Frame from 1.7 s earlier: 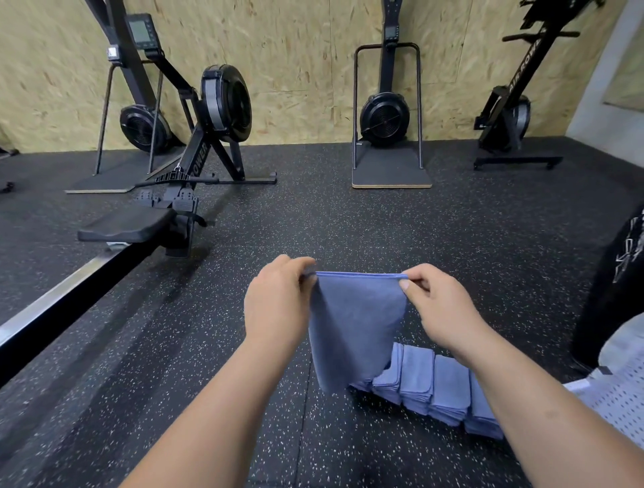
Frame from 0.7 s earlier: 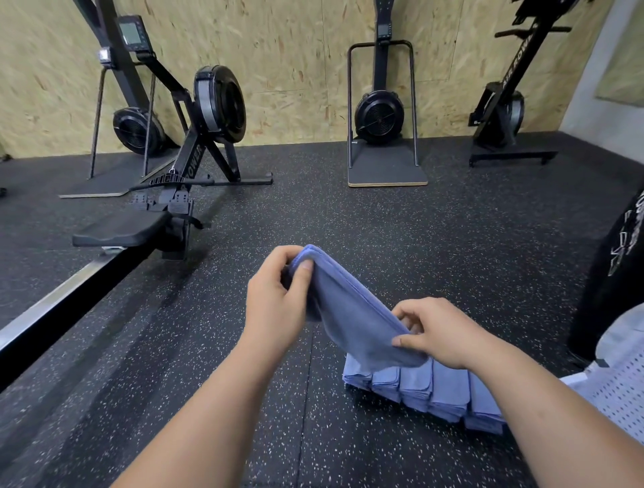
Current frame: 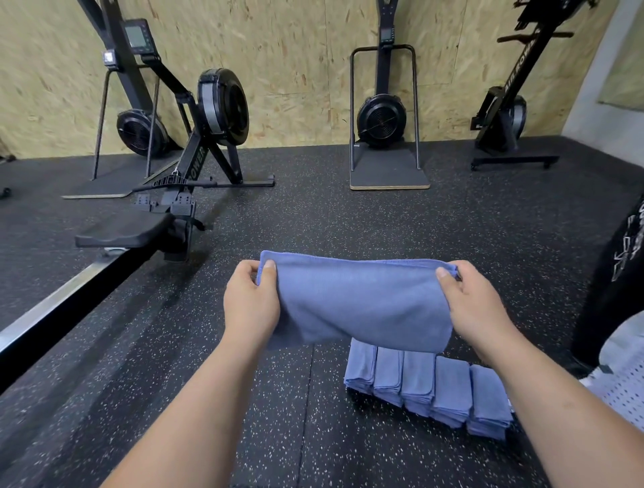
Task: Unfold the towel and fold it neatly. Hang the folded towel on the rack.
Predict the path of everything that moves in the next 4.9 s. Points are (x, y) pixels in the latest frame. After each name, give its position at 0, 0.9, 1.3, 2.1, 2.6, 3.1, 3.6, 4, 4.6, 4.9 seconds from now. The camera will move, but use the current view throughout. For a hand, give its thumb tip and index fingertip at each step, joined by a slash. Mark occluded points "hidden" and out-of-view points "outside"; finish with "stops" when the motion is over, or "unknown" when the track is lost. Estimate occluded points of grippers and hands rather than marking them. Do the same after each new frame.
blue towel: (357, 300) (377, 305) (380, 312) (392, 301) (447, 292) outside outside outside outside outside
left hand: (265, 263)/(269, 273) (299, 305)/(300, 277) (301, 305)/(304, 305) (362, 296)/(355, 295) (421, 282)/(415, 287) (583, 389)/(551, 339) outside outside outside outside
right hand: (440, 270)/(439, 281) (439, 307)/(436, 278) (453, 303)/(448, 301) (420, 282)/(422, 267) (490, 286)/(496, 264) outside outside outside outside outside

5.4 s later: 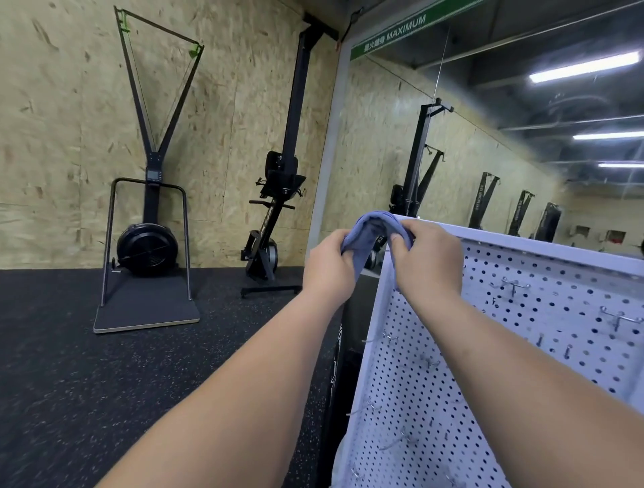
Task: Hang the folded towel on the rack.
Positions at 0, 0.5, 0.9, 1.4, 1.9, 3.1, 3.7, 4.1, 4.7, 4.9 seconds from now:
blue towel: (374, 231) (375, 254) (377, 255) (380, 258) (386, 270) (381, 271) stops
left hand: (345, 247)/(359, 247) (354, 266)/(361, 270) (356, 269)/(366, 270) (357, 265)/(368, 266) (367, 304)/(371, 297) outside outside outside outside outside
right hand: (400, 234)/(395, 237) (394, 273)/(397, 271) (392, 280)/(394, 279) (392, 269)/(395, 263) (389, 289)/(396, 275) outside outside outside outside outside

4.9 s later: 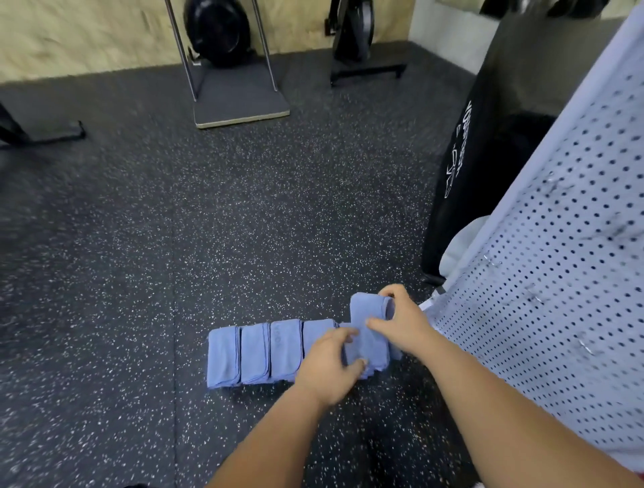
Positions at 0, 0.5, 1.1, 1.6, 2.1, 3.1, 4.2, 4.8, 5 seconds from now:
blue towel: (370, 330) (431, 290) outside hidden hidden outside stops
left hand: (365, 358)/(356, 329) (443, 331)/(421, 275) outside unknown
right hand: (370, 322)/(380, 299) (437, 298)/(449, 254) outside unknown

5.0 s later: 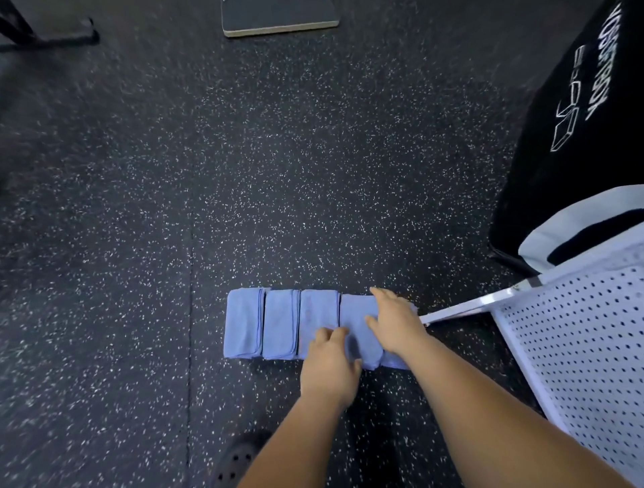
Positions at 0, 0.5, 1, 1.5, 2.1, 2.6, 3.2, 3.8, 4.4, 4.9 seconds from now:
blue towel: (359, 328) (371, 322) (533, 330) hidden hidden hidden hidden hidden hidden hidden
left hand: (356, 358)/(345, 329) (398, 375)/(373, 332) (548, 378)/(514, 314) unknown
right hand: (367, 314)/(375, 287) (373, 325)/(390, 308) (525, 338)/(551, 272) unknown

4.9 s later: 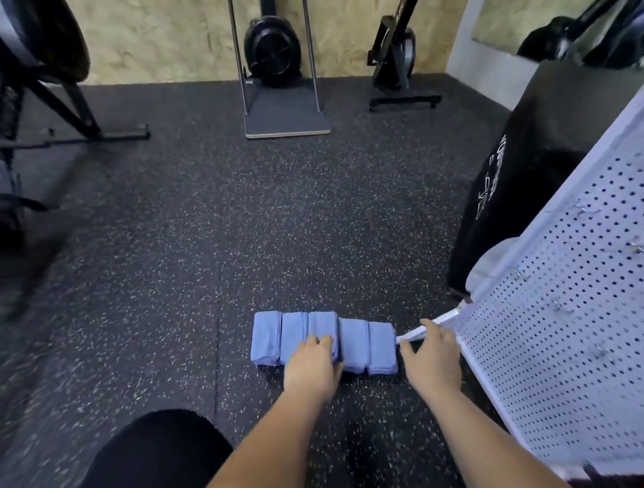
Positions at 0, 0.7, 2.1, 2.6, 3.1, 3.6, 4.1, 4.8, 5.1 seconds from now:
blue towel: (323, 329) (323, 329) (413, 270) outside hidden hidden hidden hidden hidden
left hand: (341, 360)/(329, 342) (317, 350)/(306, 335) (412, 287)/(408, 269) outside unknown
right hand: (403, 339)/(424, 324) (331, 326)/(345, 309) (410, 291)/(426, 243) outside unknown

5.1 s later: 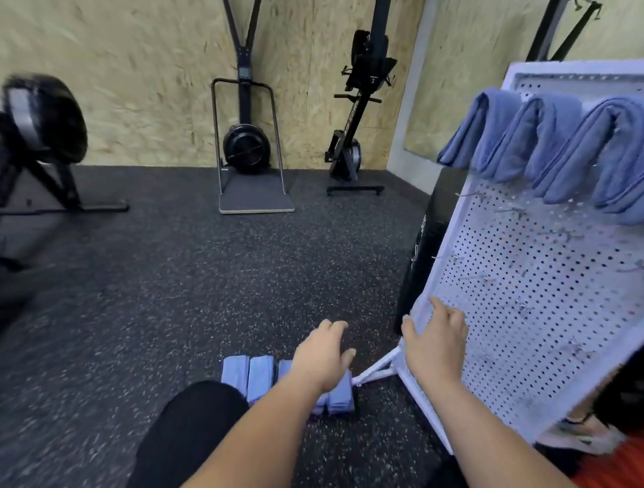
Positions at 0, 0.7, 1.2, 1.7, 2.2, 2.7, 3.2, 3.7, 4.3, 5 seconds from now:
blue towel: (261, 377) (261, 377) (261, 377) (261, 377) (259, 376) (291, 346) (342, 327) (397, 299) (434, 208) (455, 207)
left hand: (352, 345)/(344, 320) (279, 389)/(270, 376) (266, 384)/(258, 374) (258, 387)/(248, 376) (260, 389)/(252, 377) (296, 359)/(283, 342) (347, 335)/(334, 326) (388, 300)/(392, 298) (410, 212)/(420, 207) (436, 207)/(440, 209)
right hand: (407, 316)/(432, 301) (326, 364)/(342, 351) (292, 368)/(306, 356) (262, 369)/(269, 353) (265, 374)/(269, 360) (288, 347)/(296, 330) (343, 329)/(349, 308) (404, 302)/(406, 278) (449, 220)/(455, 207) (464, 215)/(474, 203)

